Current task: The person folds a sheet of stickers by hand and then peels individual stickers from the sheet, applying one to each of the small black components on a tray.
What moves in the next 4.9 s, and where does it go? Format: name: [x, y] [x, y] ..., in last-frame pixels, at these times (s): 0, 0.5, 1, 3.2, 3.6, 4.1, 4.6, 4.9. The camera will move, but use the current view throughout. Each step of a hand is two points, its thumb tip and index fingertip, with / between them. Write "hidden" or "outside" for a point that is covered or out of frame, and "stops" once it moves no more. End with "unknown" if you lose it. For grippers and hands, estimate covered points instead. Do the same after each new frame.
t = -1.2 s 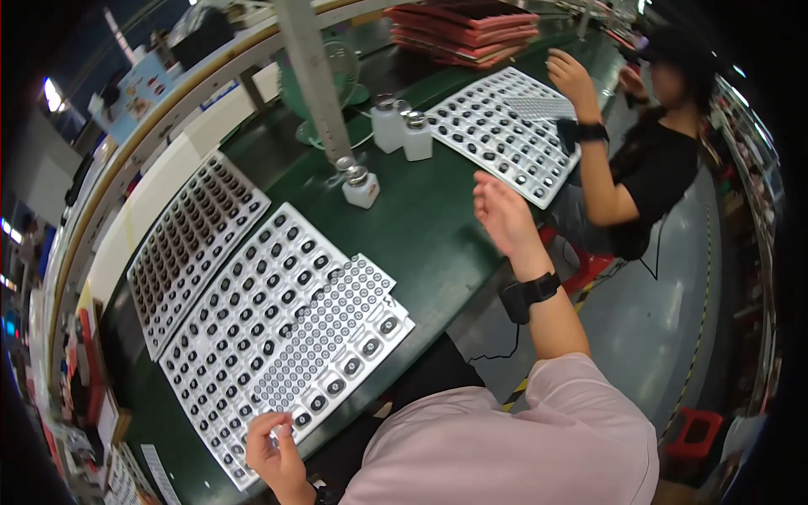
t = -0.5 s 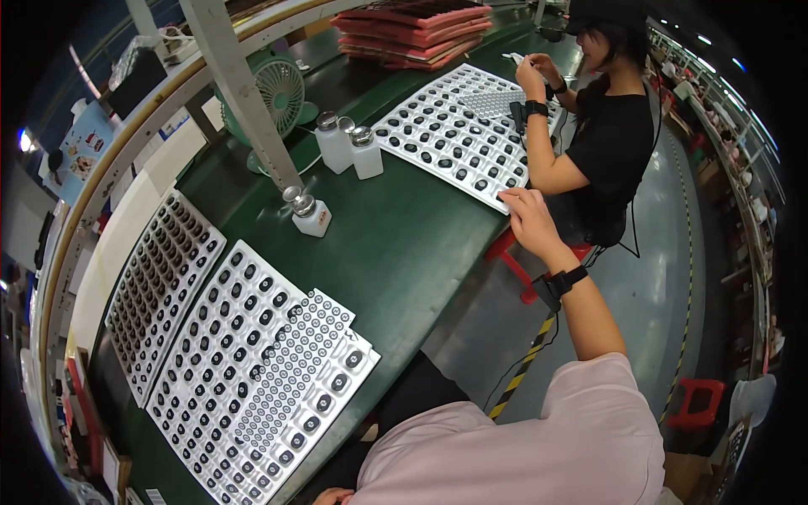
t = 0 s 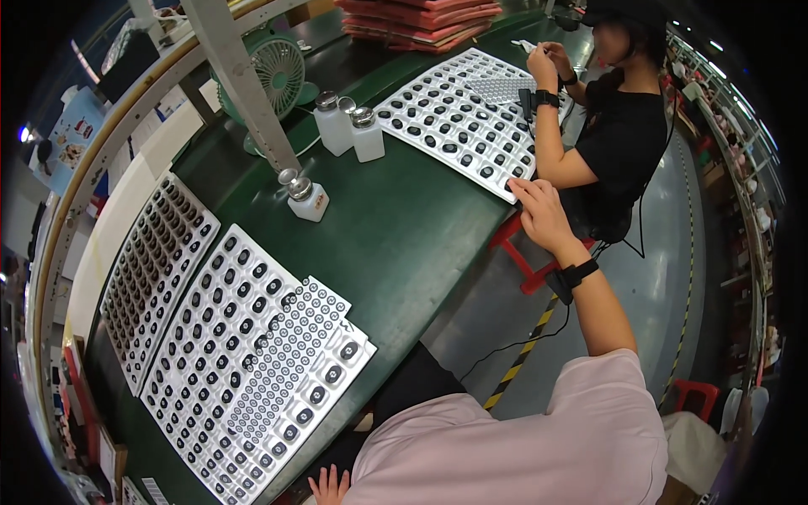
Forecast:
left hand: [346, 485]/[341, 474] [349, 480]/[344, 469] [349, 476]/[344, 466] [340, 467]/[335, 456] [323, 466]/[296, 462] [335, 465]/[295, 473] unknown
right hand: [530, 212]/[512, 187] [525, 214]/[515, 188] [475, 259]/[462, 239] [363, 322]/[366, 299] [370, 337]/[366, 308] [397, 389]/[405, 335] [422, 397]/[429, 340] [406, 391]/[393, 363]

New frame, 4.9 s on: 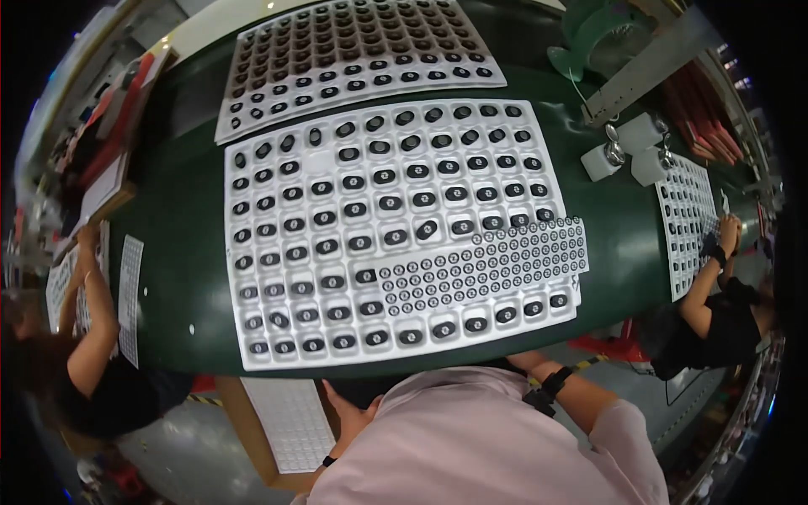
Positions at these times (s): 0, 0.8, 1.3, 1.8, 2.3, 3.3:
left hand: [375, 396]/[323, 380] [373, 381]/[343, 347] [356, 396]/[328, 366] [455, 313]/[452, 288] [451, 270]/[452, 249] [449, 270]/[450, 248]
right hand: [488, 346]/[494, 314] [505, 348]/[519, 328] [510, 370]/[515, 352] [487, 348]/[490, 320] [501, 300]/[511, 293] [511, 306]/[516, 300]

